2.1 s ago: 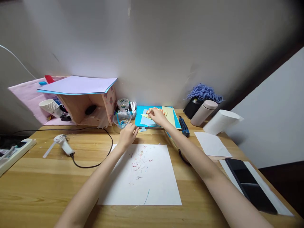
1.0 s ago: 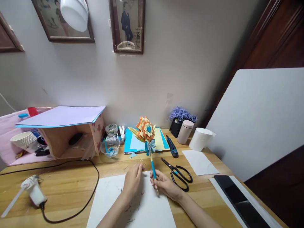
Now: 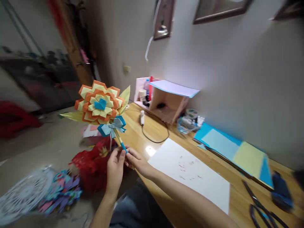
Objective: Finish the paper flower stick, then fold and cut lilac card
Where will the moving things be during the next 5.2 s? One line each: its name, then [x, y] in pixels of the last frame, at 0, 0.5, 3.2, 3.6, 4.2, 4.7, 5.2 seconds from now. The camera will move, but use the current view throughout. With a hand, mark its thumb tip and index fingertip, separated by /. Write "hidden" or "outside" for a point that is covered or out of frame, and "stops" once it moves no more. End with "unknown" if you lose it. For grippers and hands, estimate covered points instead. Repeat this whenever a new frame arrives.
orange and yellow paper flower stick: [105, 114] [33, 177] hidden hidden hidden hidden hidden
small light blue paper scrap: [202, 146] [202, 146] [202, 146] [200, 142] [208, 141] hidden hidden
small pale yellow paper piece: [249, 158] [249, 158] [249, 158] [249, 158] [249, 158] [250, 151] [239, 148]
left hand: [125, 150]/[125, 146] [57, 192]/[65, 188] [221, 182]/[229, 188] [204, 143]/[202, 141] [207, 137]/[207, 138] [189, 117]/[185, 112] [205, 140]/[207, 134]
right hand: [128, 153]/[125, 158] [60, 196]/[65, 202] [242, 187]/[238, 178] [242, 165]/[246, 157] [234, 157]/[236, 150] [265, 166]/[256, 162] [271, 163]/[272, 164]

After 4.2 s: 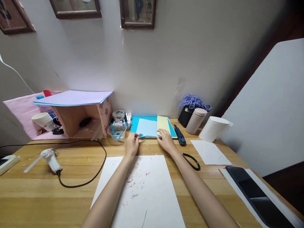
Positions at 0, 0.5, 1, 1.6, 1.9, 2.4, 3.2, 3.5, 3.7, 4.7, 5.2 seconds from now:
small pale yellow paper piece: [163, 124] [163, 126] [157, 128] [158, 129] [158, 129] hidden hidden hidden hidden [152, 124] [154, 125]
black scissors: [189, 160] [189, 160] [189, 160] [186, 160] [197, 160] [199, 161] stops
left hand: [137, 136]/[137, 136] [115, 127]/[110, 123] [138, 137]/[137, 131] [143, 136]/[140, 129] [155, 137]/[154, 130] [150, 123]/[148, 126] [150, 126]/[149, 129] [151, 125]/[149, 130] stops
right hand: [158, 138]/[156, 131] [170, 132]/[167, 132] [171, 128]/[172, 128] [193, 168]/[192, 164] [198, 159]/[197, 155] [162, 137]/[161, 136] [165, 132]/[165, 132] [163, 133]/[163, 132] [163, 132]/[163, 127] [162, 133]/[162, 133] [162, 133]/[162, 132]

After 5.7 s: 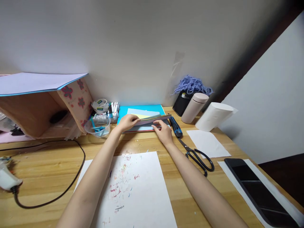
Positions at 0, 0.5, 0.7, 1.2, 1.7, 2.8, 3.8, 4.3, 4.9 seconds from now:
small pale yellow paper piece: [144, 117] [148, 119] [149, 119] [149, 118] [148, 119] [149, 119] [151, 101] stops
left hand: [140, 120]/[140, 122] [141, 123]/[140, 124] [141, 128]/[141, 126] [141, 123]/[141, 124] [141, 122]/[141, 124] [143, 126]/[141, 125] [137, 115]/[136, 118] stops
right hand: [153, 125]/[153, 124] [153, 125]/[154, 128] [153, 125]/[154, 128] [153, 125]/[154, 128] [154, 124]/[155, 127] [150, 128]/[150, 129] [149, 129]/[147, 128] [151, 129]/[151, 130] [153, 127]/[152, 128]

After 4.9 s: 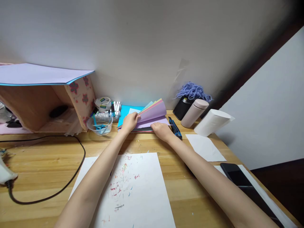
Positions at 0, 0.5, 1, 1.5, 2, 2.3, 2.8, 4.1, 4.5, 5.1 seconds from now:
small pale yellow paper piece: [152, 103] [153, 105] [156, 105] [158, 103] [156, 103] [155, 102] [155, 102] [151, 120] hidden hidden
lilac card sheet: [149, 124] [148, 123] [147, 122] [144, 124] [144, 124] [144, 122] [144, 120] [170, 137] [145, 179] [147, 180]
left hand: [139, 116]/[138, 119] [140, 116]/[139, 119] [142, 113]/[139, 115] [141, 111]/[139, 113] [140, 111]/[139, 113] [140, 111]/[139, 113] [141, 110]/[139, 112] [140, 121]/[139, 122] [141, 118]/[139, 119] [139, 112]/[138, 113]
right hand: [155, 128]/[153, 129] [152, 124]/[152, 125] [150, 123]/[153, 124] [151, 126]/[148, 125] [151, 128]/[149, 129] [153, 125]/[150, 126] [149, 122]/[150, 122] [208, 147]/[194, 146] [162, 214]/[156, 202] [152, 133]/[149, 133]

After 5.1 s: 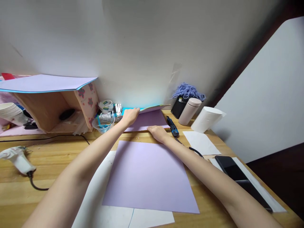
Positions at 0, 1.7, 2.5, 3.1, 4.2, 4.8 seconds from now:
small pale yellow paper piece: hidden [148, 123] [148, 118] hidden [145, 117] hidden
lilac card sheet: [148, 174] [137, 165] [139, 166] stops
left hand: [139, 113]/[138, 113] [112, 155]/[108, 150] [143, 127]/[142, 125] [141, 118]/[138, 121] [143, 120]/[142, 122] [141, 119]/[143, 119]

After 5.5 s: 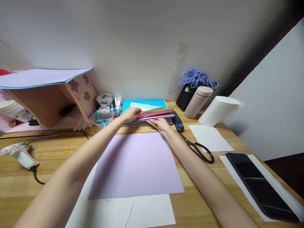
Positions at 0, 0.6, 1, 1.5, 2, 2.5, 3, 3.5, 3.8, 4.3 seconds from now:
small pale yellow paper piece: hidden [139, 109] [141, 109] [143, 110] [146, 110] hidden hidden hidden hidden hidden
stack of coloured card: [147, 112] [148, 112] [148, 112] [147, 112] [148, 112] [147, 109] [148, 102] [149, 109] [147, 110] [148, 112]
lilac card sheet: hidden hidden hidden [156, 117] [156, 118] [150, 116] [153, 119] [136, 164] [135, 162] [135, 162]
left hand: [141, 113]/[142, 114] [143, 117]/[146, 117] [145, 119]/[147, 114] [145, 119]/[147, 114] [141, 119]/[146, 116] [137, 112]/[145, 110] [137, 109]/[144, 106] [139, 110]/[144, 109] [143, 112]/[142, 113] [139, 112]/[143, 113]
right hand: [148, 120]/[153, 120] [149, 120]/[150, 119] [149, 120]/[149, 119] [149, 118]/[149, 119] [148, 118]/[149, 119] [151, 117]/[150, 116] [154, 124]/[154, 125] [148, 181]/[144, 191] [151, 156]/[145, 159] [157, 120]/[157, 120]

